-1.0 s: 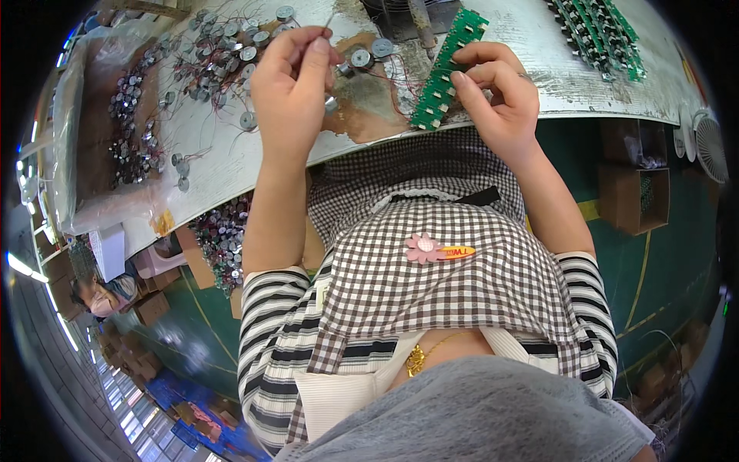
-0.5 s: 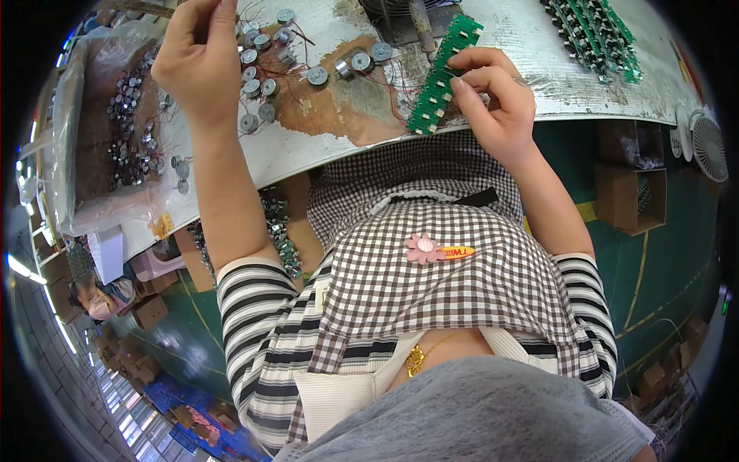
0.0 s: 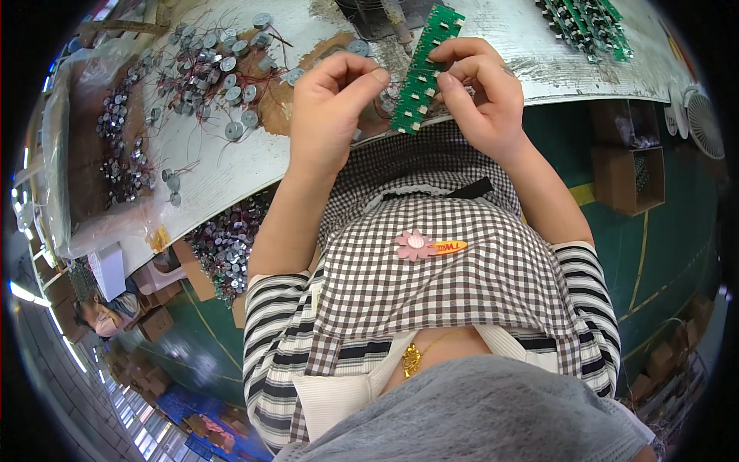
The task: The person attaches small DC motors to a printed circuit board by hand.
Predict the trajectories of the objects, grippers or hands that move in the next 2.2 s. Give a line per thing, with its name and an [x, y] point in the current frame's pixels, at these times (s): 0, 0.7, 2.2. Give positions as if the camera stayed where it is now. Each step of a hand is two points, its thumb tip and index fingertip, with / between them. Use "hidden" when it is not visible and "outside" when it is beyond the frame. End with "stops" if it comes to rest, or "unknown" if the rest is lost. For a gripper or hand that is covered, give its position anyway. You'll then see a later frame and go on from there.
left hand: [384, 74]/[385, 75] [398, 58]/[397, 61] [404, 70]/[398, 70]

